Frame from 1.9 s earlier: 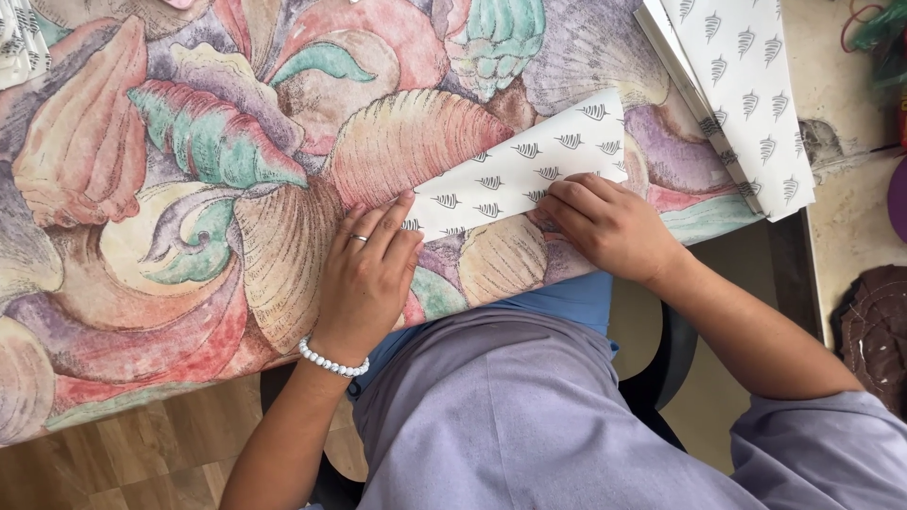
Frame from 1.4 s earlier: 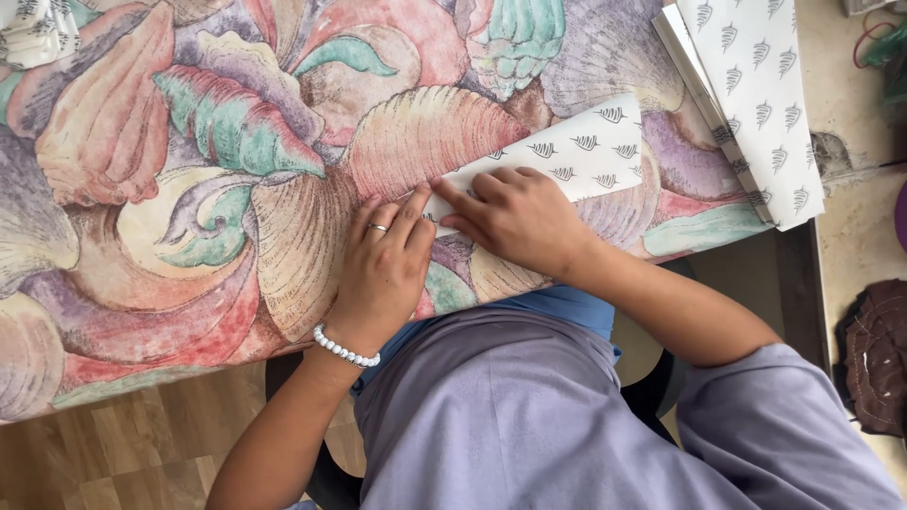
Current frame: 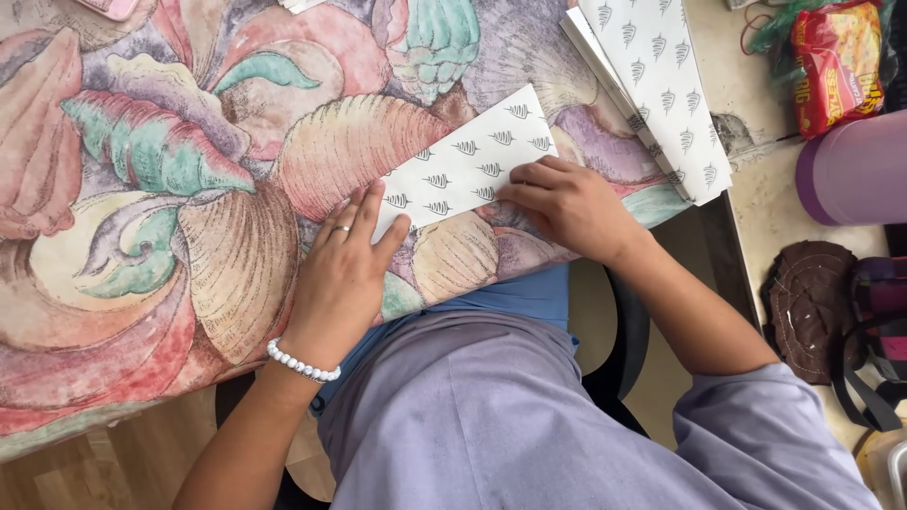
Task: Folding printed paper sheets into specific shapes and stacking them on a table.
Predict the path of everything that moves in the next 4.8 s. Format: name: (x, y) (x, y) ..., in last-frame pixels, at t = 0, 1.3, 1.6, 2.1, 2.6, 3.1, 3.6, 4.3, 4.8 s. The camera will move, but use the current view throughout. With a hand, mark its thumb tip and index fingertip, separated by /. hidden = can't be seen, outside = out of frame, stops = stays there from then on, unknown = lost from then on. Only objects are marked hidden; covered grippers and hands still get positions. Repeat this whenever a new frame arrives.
white leaf-printed paper sheet: (468, 164) (453, 226) (467, 146) (810, 74) (668, 80) stops
left hand: (365, 252)/(402, 220) (391, 237)/(389, 237) (353, 236)/(340, 231) (444, 218)/(436, 213) (322, 67)/(325, 83) outside outside outside outside
right hand: (510, 195)/(503, 194) (466, 204)/(483, 198) (581, 194)/(561, 130) outside outside outside outside outside outside

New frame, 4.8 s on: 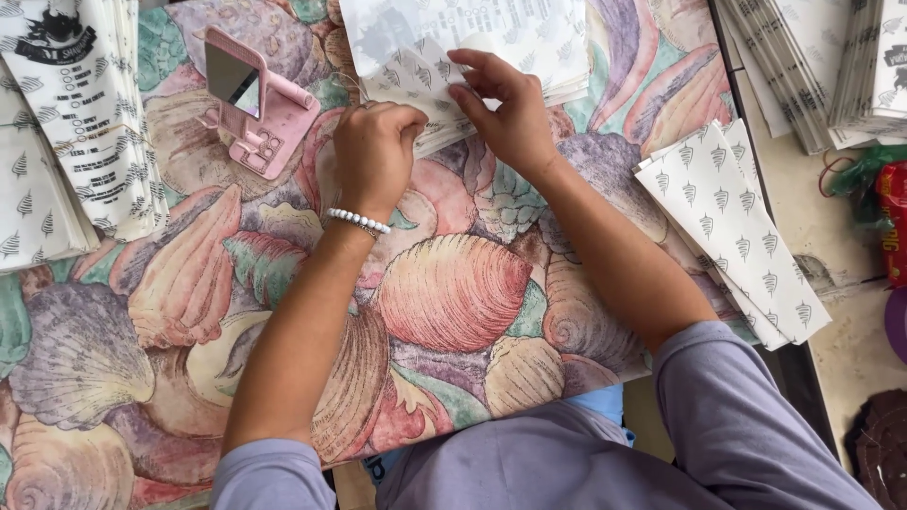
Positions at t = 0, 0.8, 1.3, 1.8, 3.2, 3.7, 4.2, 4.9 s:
white leaf-printed paper sheet with logo: (461, 42) (454, 42) (413, 50) (394, 242) (506, 274) (497, 277) (493, 257) (508, 250)
left hand: (416, 121)/(428, 118) (341, 36)/(395, 58) (366, 93)/(361, 113) (340, 335)/(342, 308) (420, 359)/(423, 337) (450, 355)/(441, 335) (418, 333)/(413, 325) (414, 336)/(423, 314)
right hand: (450, 88)/(450, 59) (458, 93)/(448, 41) (481, 43)/(473, 24) (483, 254)/(504, 167) (605, 322)/(652, 263) (591, 301)/(625, 261) (592, 286)/(628, 258) (581, 294)/(605, 271)

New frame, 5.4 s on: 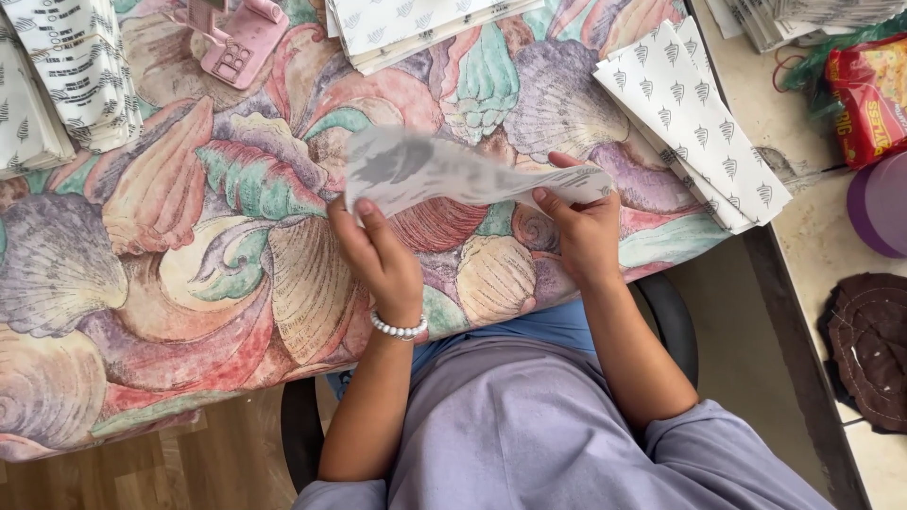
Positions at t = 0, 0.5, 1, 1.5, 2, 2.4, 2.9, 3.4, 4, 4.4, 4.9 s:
white leaf-printed paper sheet with logo: (468, 173) (469, 165) (441, 166) (437, 169) (474, 227) (471, 209) (463, 226) (455, 229) (450, 233) (471, 232) (482, 220)
left hand: (360, 209)/(370, 191) (361, 209)/(374, 199) (358, 213)/(369, 203) (357, 215)/(371, 204) (358, 190)/(327, 156) (382, 169)/(385, 166) (371, 172)/(372, 175) (382, 178)/(383, 178) (316, 171)/(320, 172) (395, 208)/(400, 169) (397, 213)/(400, 170)
right hand: (529, 190)/(551, 158) (590, 178)/(633, 87) (480, 141)/(485, 115) (477, 125)/(477, 125) (440, 156)/(439, 155) (428, 156)/(430, 156) (441, 153)/(447, 161) (438, 166)/(428, 168) (440, 172)/(425, 170) (446, 168)/(433, 174) (531, 127)/(510, 131)

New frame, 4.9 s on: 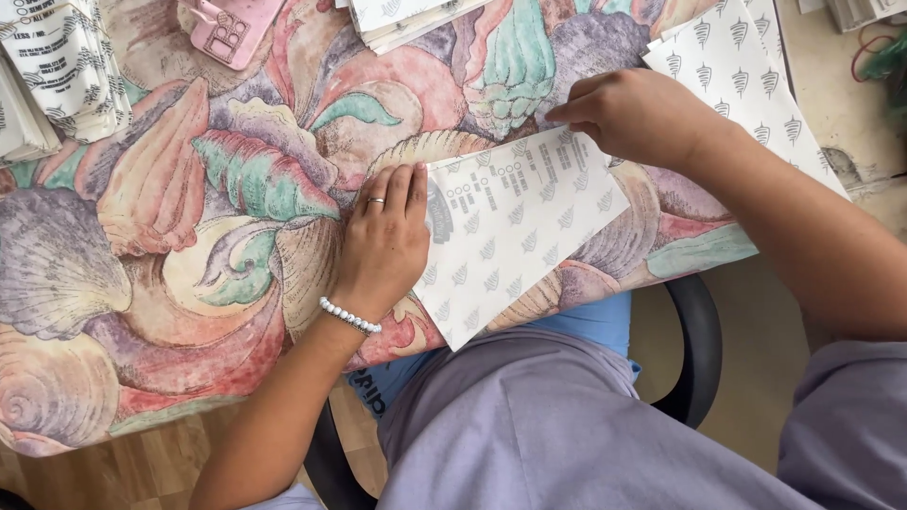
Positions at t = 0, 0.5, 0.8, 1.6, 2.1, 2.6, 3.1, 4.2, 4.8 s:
white leaf-printed paper sheet with logo: (510, 224) (512, 226) (515, 221) (505, 233) (504, 232) (511, 219) (505, 229) (504, 243) (504, 223)
left hand: (417, 215)/(422, 168) (419, 212)/(428, 163) (426, 209)/(428, 161) (411, 217)/(435, 166) (422, 217)/(456, 164) (428, 213)/(456, 163) (415, 211)/(435, 166) (422, 210)/(434, 169) (514, 174)/(504, 126)
right hand: (570, 120)/(545, 122) (562, 127)/(544, 136) (559, 128)/(531, 137) (554, 159)/(502, 154) (557, 164)/(495, 153) (619, 156)/(611, 152) (546, 165)/(542, 167) (465, 182)/(460, 180) (583, 152)/(573, 144)

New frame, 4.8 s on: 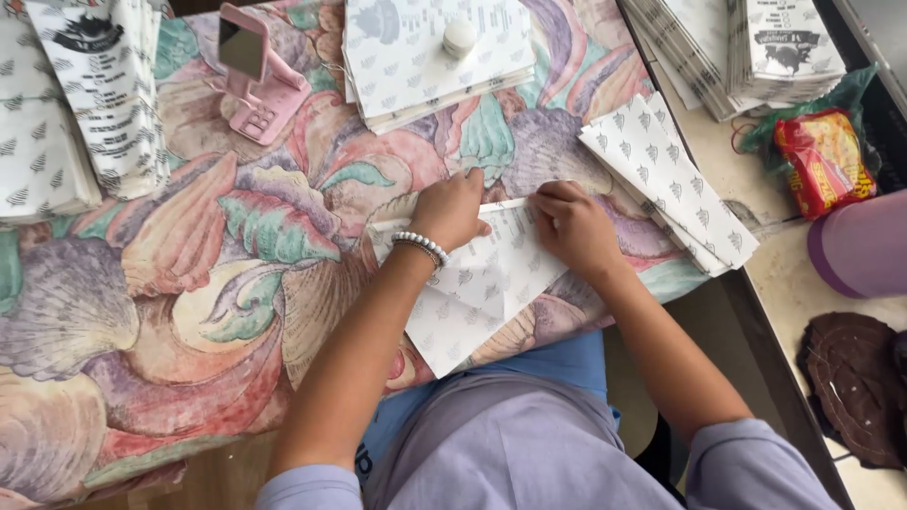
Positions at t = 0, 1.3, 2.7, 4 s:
white leaf-printed paper sheet with logo: (479, 272) (515, 249) (506, 245) (496, 247)
left hand: (485, 233)/(475, 194) (436, 246)/(424, 227) (429, 305)/(432, 300) (423, 310)/(434, 303)
right hand: (539, 210)/(530, 204) (499, 203)/(494, 195) (469, 290)/(466, 292) (532, 273)/(529, 274)

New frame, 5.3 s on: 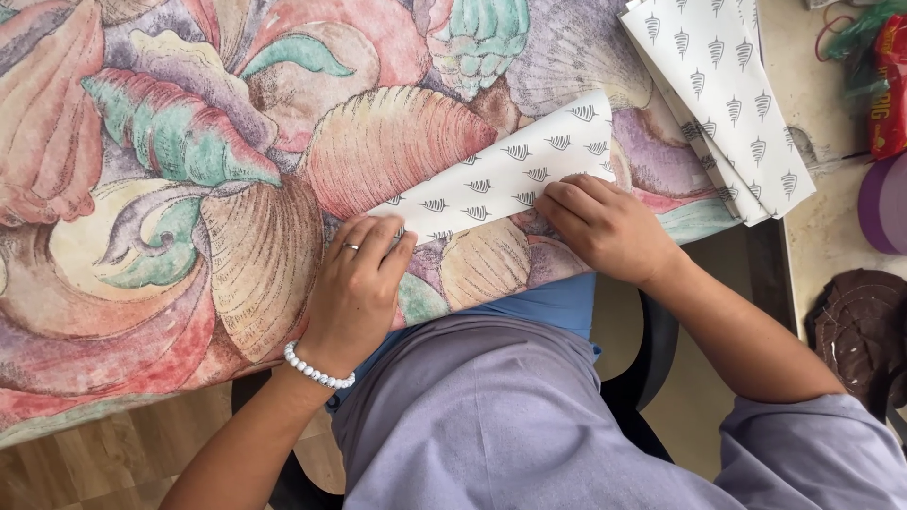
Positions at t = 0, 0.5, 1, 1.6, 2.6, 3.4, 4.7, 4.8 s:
white leaf-printed paper sheet with logo: (503, 173) (506, 171) (512, 164) (507, 169) (502, 168) (496, 175) (562, 177) (614, 160)
left hand: (403, 251)/(412, 235) (396, 249)/(407, 241) (396, 249)/(407, 243) (396, 319)/(420, 232) (391, 304)/(418, 227) (396, 268)/(448, 227) (405, 270)/(389, 267) (469, 254)/(455, 247)
right hand: (546, 207)/(544, 207) (509, 220)/(506, 222) (460, 214)/(436, 198) (604, 112)/(566, 97) (484, 229)/(472, 177) (558, 185)/(557, 183) (611, 233)/(568, 170) (615, 216)/(563, 161)

